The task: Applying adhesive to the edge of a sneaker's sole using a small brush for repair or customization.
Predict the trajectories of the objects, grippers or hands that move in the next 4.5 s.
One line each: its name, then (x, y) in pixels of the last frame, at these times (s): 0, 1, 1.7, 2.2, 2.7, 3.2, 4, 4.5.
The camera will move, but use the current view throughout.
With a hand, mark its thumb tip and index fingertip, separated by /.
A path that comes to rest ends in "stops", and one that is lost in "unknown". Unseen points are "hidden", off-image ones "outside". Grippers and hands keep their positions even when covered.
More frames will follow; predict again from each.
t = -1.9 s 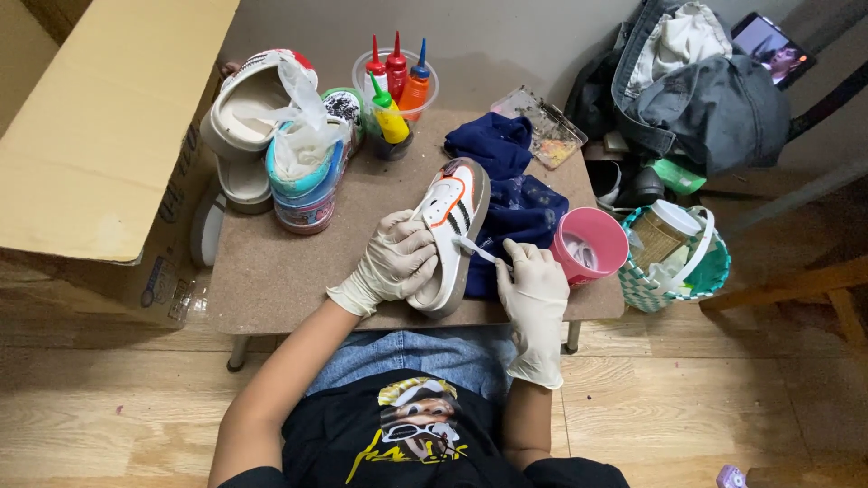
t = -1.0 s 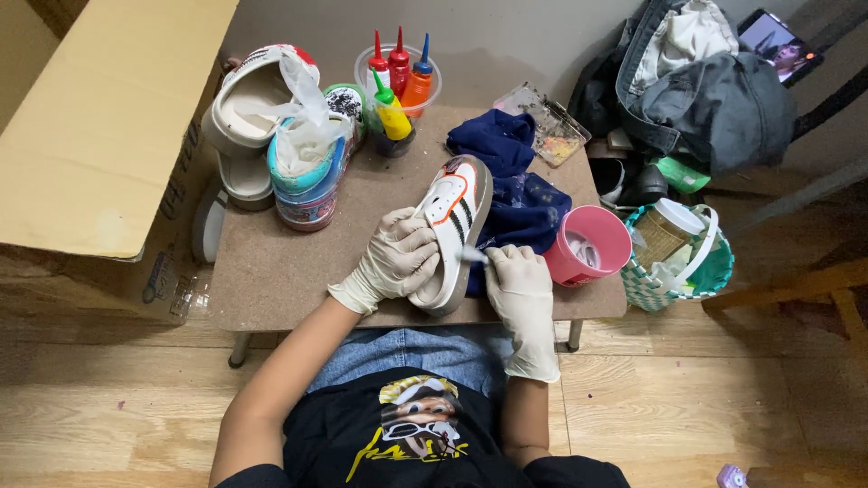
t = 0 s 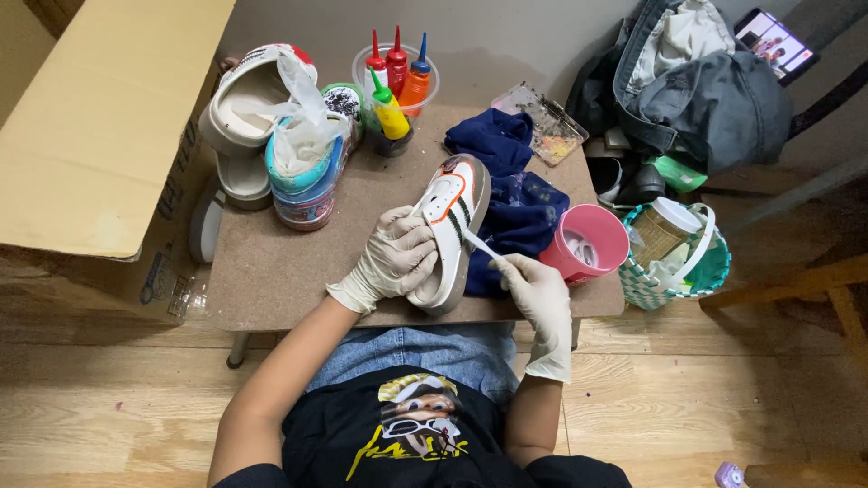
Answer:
white sneaker with black stripes and orange trim: (449, 230) (438, 228) (436, 223) (439, 224) (442, 223) (444, 224) (438, 225) (429, 231)
small white toothbrush: (484, 247) (465, 250) (464, 252) (480, 236) (478, 239) (480, 235) (477, 234) (473, 237)
left hand: (437, 255)/(432, 253) (422, 255)/(415, 261) (419, 250)/(417, 254) (422, 250)/(418, 257) (430, 255)/(420, 258) (443, 266)/(426, 265) (405, 203)/(418, 181) (398, 213)/(411, 190)
right hand: (497, 263)/(493, 266) (474, 259)/(476, 258) (473, 265)/(473, 265) (490, 251)/(491, 250) (488, 256)/(489, 254) (492, 254)/(492, 253) (487, 253)/(487, 251) (482, 256)/(482, 252)

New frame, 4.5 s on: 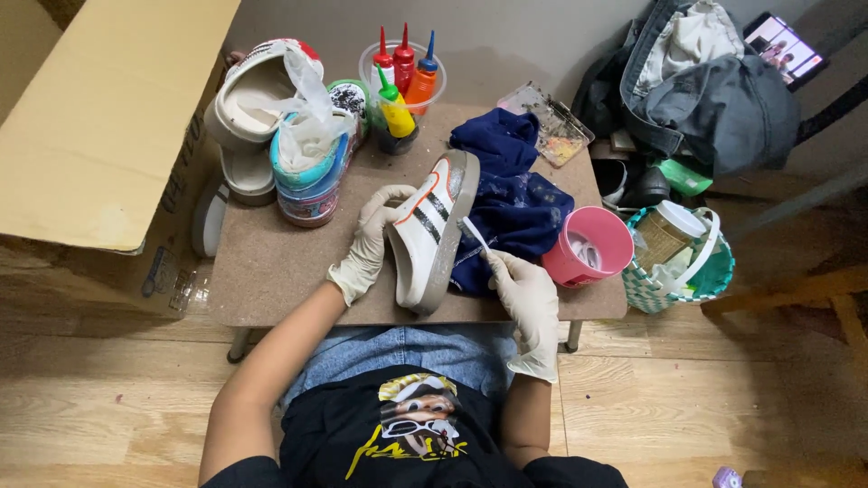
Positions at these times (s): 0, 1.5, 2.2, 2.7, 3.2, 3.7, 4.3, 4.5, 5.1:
white sneaker with black stripes and orange trim: (433, 230) (429, 233) (412, 235) (418, 244) (422, 244) (425, 242) (427, 245) (428, 243) (432, 238)
small white toothbrush: (477, 237) (462, 256) (454, 257) (469, 272) (438, 265) (455, 257) (460, 260) (457, 271) (462, 252)
left hand: (402, 212)/(416, 189) (399, 205)/(413, 186) (386, 207)/(406, 185) (392, 212)/(409, 197) (395, 216)/(409, 198) (389, 215)/(411, 208) (389, 217)/(411, 213) stops
right hand: (486, 256)/(486, 252) (473, 272)/(472, 269) (467, 269)/(466, 263) (486, 282)/(484, 278) (453, 275)/(450, 268) (467, 267)/(466, 264) (472, 269)/(470, 268) (470, 279)/(468, 276) (477, 264)/(473, 259)

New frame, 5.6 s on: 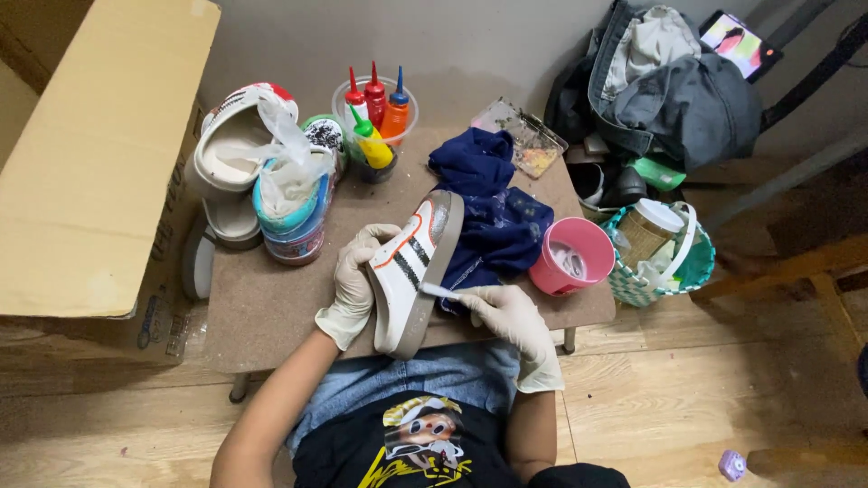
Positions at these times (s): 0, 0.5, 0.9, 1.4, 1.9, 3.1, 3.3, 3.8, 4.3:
small white toothbrush: (445, 293) (439, 289) (439, 295) (440, 283) (450, 272) (430, 293) (428, 289) (429, 299) (425, 303)
left hand: (373, 251)/(386, 259) (373, 254)/(395, 243) (376, 259)/(392, 258) (378, 257)/(396, 249) (378, 259)/(391, 259) (385, 263)/(393, 269) (380, 260)/(389, 264) (382, 258)/(393, 264) (382, 259)/(396, 270)
right hand: (461, 300)/(456, 296) (459, 297)/(455, 296) (458, 303)/(453, 304) (456, 294)/(451, 293) (464, 285)/(461, 285) (448, 302)/(444, 301) (447, 297)/(445, 293) (434, 304)/(434, 302) (444, 311)/(443, 309)

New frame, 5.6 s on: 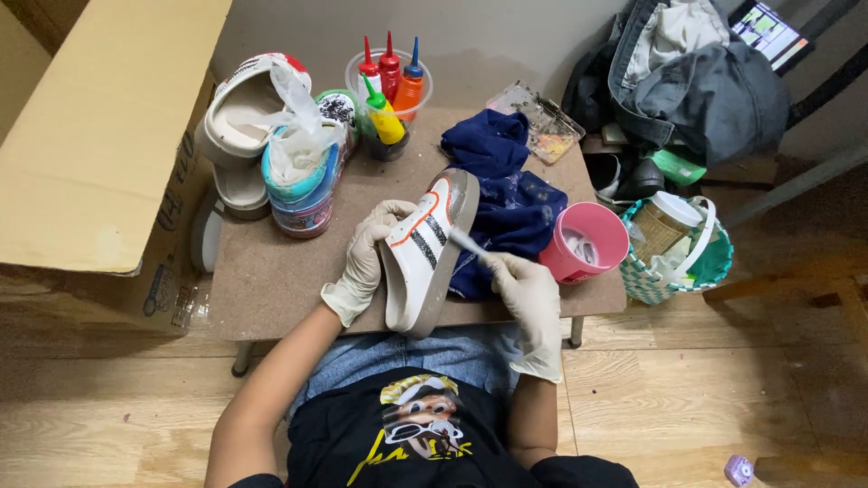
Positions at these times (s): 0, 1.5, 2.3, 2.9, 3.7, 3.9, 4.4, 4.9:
white sneaker with black stripes and orange trim: (429, 249) (424, 250) (424, 250) (423, 250) (427, 250) (427, 250) (405, 237) (410, 240)
small white toothbrush: (471, 245) (457, 281) (455, 285) (540, 218) (589, 253) stops
left hand: (389, 228)/(398, 242) (389, 230)/(399, 243) (387, 229)/(395, 244) (385, 227)/(394, 241) (394, 217)/(407, 205) (396, 218)/(406, 213) (372, 208)/(380, 184) (383, 206)/(392, 183)
right hand: (482, 259)/(481, 260) (476, 288)/(474, 288) (471, 292)/(468, 290) (546, 242)/(557, 233) (567, 261)/(604, 233) (464, 307)/(462, 260) (507, 234)/(506, 220) (458, 159)/(458, 150)

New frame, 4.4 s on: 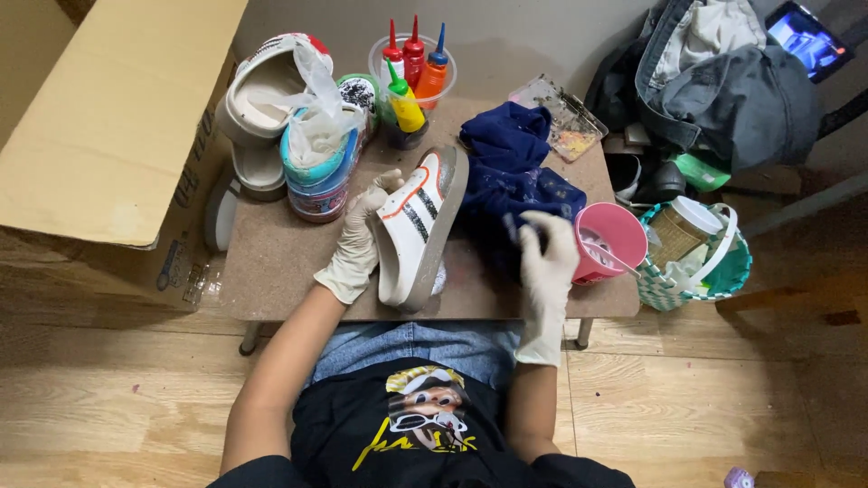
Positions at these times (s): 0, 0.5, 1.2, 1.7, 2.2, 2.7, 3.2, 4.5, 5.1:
white sneaker with black stripes and orange trim: (420, 226) (426, 229) (441, 230) (442, 232) (439, 230) (441, 236) (446, 236) (446, 238) (467, 235)
navy blue cloth: (518, 201) (547, 198) (544, 202) (540, 204) (522, 204) (521, 211) (517, 217) (546, 204) (550, 197)
left hand: (390, 194)/(398, 171) (401, 194)/(411, 171) (425, 207)/(434, 174) (421, 211)/(433, 175) (415, 209)/(431, 175) (414, 206)/(434, 179) (413, 206)/(432, 192) (425, 208)/(440, 181) (442, 225)/(451, 187)
right hand: (524, 230)/(524, 214) (479, 150)/(480, 141) (461, 176)/(457, 171) (463, 195)/(457, 193) (467, 229)/(458, 233) (453, 274)/(450, 273) (439, 307)/(438, 296) (453, 186)/(459, 176) (486, 215)/(489, 210)

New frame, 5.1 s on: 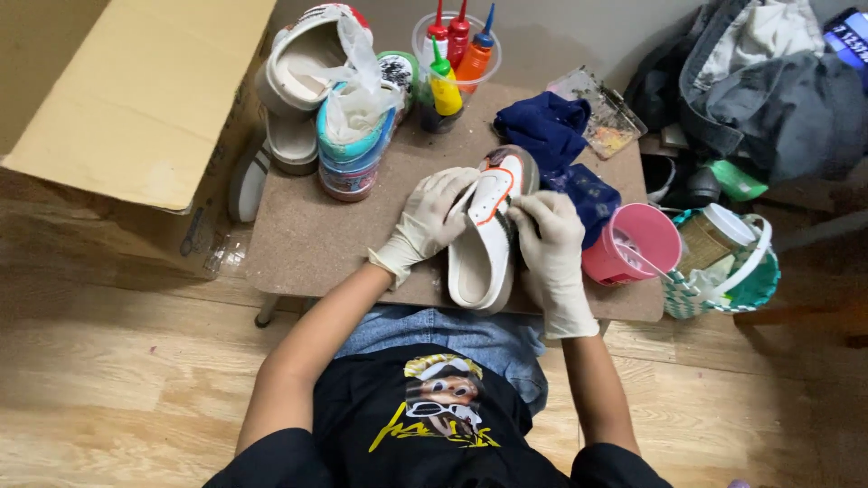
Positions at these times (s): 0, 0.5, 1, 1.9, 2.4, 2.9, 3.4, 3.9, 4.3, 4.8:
white sneaker with black stripes and orange trim: (488, 228) (484, 229) (482, 226) (481, 200) (488, 225) (487, 218) (469, 212) (454, 216) stops
navy blue cloth: (582, 195) (573, 195) (573, 199) (557, 205) (562, 206) (565, 206) (564, 192) stops
left hand: (465, 215)/(478, 177) (451, 222)/(471, 182) (453, 220)/(470, 181) (453, 219)/(467, 182) (452, 216)/(469, 183) (444, 204)/(462, 168) (438, 186)/(439, 155) (436, 312)/(455, 279) (399, 371)/(392, 368) (427, 406)/(407, 392)
right hand: (513, 208)/(517, 204) (534, 210)/(538, 207) (484, 214)/(491, 207) (459, 227)/(462, 223) (513, 273)/(517, 272) (513, 253)/(512, 247) (495, 226)/(500, 213) (496, 221)/(499, 203) stops

